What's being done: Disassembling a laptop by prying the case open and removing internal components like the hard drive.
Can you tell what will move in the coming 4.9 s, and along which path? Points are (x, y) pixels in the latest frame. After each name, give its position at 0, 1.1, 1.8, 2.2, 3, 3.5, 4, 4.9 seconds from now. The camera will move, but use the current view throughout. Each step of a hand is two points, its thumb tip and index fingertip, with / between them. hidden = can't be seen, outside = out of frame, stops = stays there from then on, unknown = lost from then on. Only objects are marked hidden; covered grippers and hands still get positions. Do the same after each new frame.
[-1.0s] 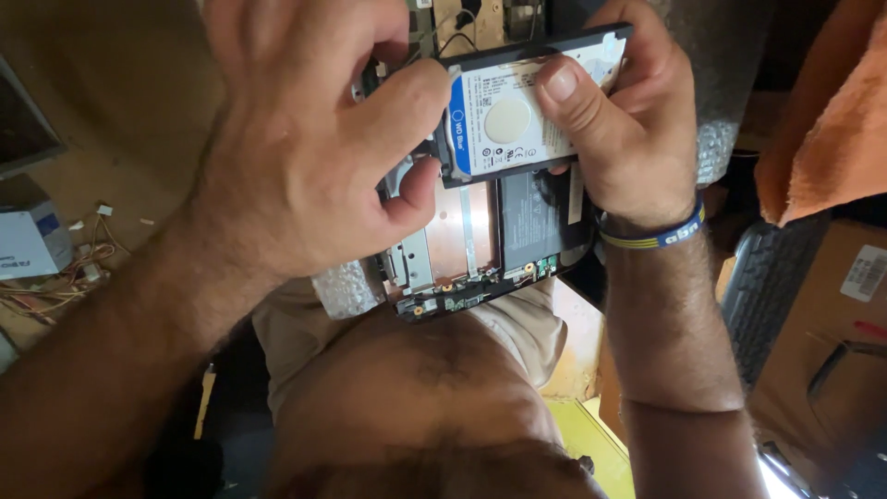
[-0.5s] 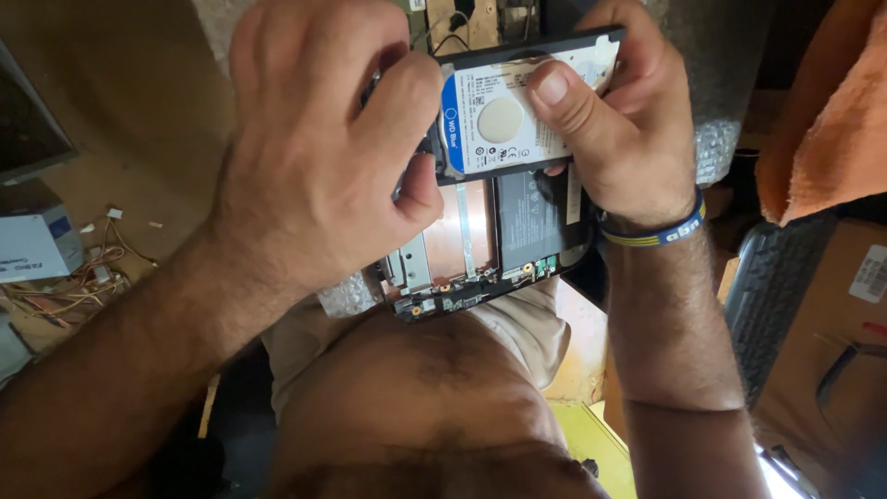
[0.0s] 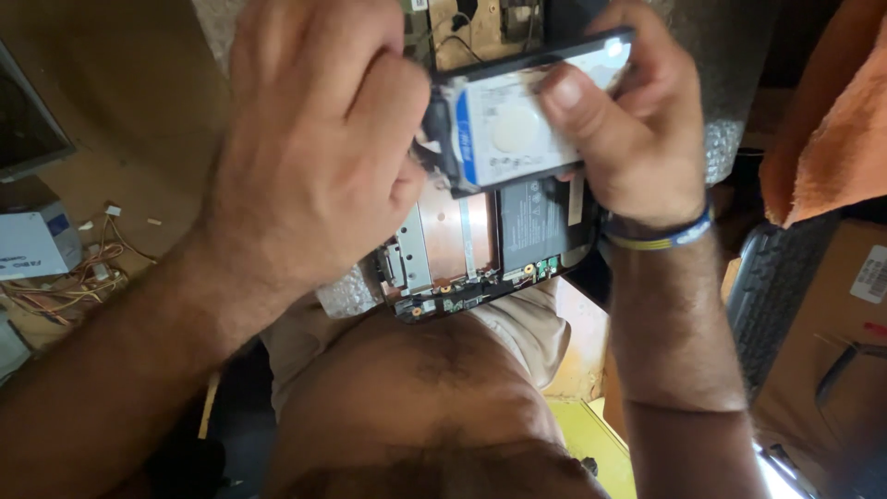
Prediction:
WD Blue hard drive in caddy: (538, 116) (537, 115) (559, 111) (537, 116) (553, 137) (551, 189) (482, 249) (481, 231)
left hand: (355, 129)/(396, 107) (438, 70)/(430, 97) (421, 73)/(401, 115) (361, 111)/(348, 45) (393, 146)/(337, 95) (363, 96)/(368, 82) (377, 89)/(362, 88) (334, 74)/(359, 101)
right hand: (554, 78)/(585, 66) (559, 80)/(589, 70) (579, 75)/(607, 75) (560, 81)/(595, 76) (588, 127)/(614, 111) (572, 230)/(594, 189) (506, 274)/(491, 268) (479, 273)/(460, 260)

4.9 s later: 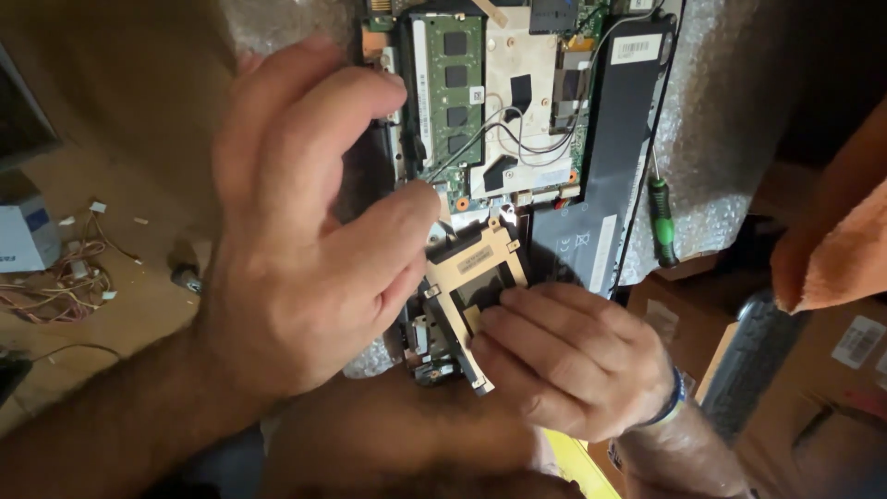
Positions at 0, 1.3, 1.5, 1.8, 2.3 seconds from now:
left hand: (369, 174)/(396, 211) (437, 207)/(426, 203) (431, 218)/(432, 212) (427, 235)/(432, 208) (443, 227)/(441, 201)
right hand: (495, 360)/(476, 345) (483, 237)/(459, 196) (483, 231)/(459, 195) stops

